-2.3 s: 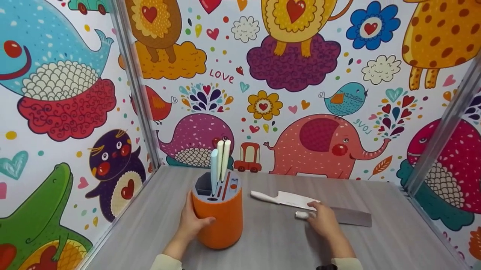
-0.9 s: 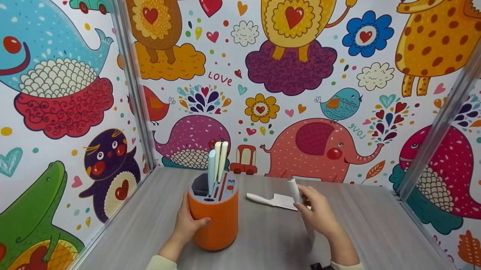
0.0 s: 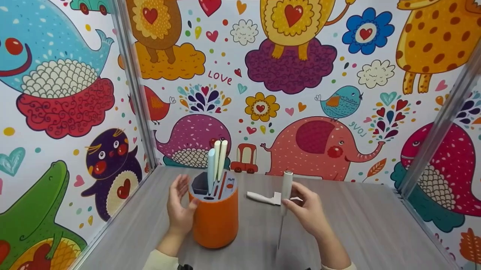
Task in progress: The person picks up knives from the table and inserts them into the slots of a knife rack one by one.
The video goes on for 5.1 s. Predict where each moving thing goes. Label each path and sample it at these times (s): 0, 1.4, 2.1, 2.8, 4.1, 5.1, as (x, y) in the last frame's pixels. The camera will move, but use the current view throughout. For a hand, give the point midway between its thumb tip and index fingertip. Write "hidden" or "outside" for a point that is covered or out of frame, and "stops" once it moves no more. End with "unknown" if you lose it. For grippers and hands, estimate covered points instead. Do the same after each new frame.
steel-bladed cleaver with pale handle: (284, 208) (270, 207) (262, 206) (238, 194) (219, 148) (225, 158)
left hand: (191, 189) (275, 194) (267, 192) (238, 180) (218, 144) (224, 161)
right hand: (282, 197) (268, 199) (284, 188) (244, 215) (230, 213) (230, 215)

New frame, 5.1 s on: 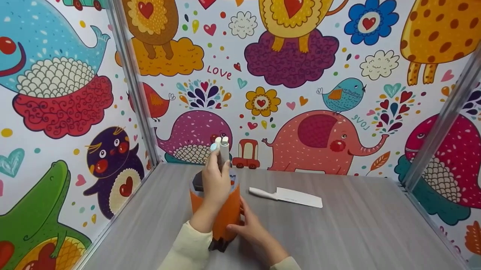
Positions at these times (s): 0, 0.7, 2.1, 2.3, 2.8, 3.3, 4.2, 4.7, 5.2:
left hand: (225, 158) (225, 160) (235, 175) (239, 174) (240, 181) (203, 197) stops
right hand: (232, 212) (232, 211) (233, 211) (233, 211) (233, 212) (233, 212) (264, 202) (261, 207) (267, 216)

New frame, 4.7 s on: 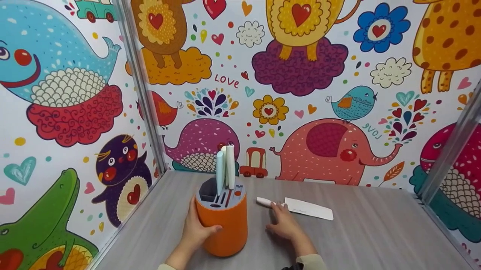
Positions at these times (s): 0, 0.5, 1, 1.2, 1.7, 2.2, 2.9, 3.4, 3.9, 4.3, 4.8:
all-white cleaver knife: (295, 207) (297, 221) (299, 220) (294, 213) (284, 211) (275, 214) (256, 218) (253, 217) (237, 207) (219, 189) (206, 171)
left hand: (210, 208) (210, 209) (210, 208) (210, 208) (208, 206) (214, 189) (261, 196) (260, 198) (239, 185) (213, 166) (203, 148)
right hand: (268, 218) (275, 228) (278, 214) (282, 206) (282, 200) (271, 203) (253, 211) (259, 207) (257, 210) (243, 217) (239, 218)

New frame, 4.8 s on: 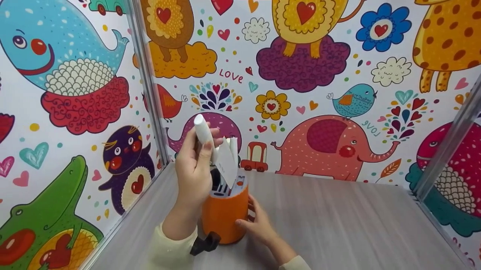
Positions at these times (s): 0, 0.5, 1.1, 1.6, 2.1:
all-white cleaver knife: (218, 154) (222, 159) (227, 164) stops
left hand: (211, 137) (222, 137) (228, 153) (230, 158) (233, 165)

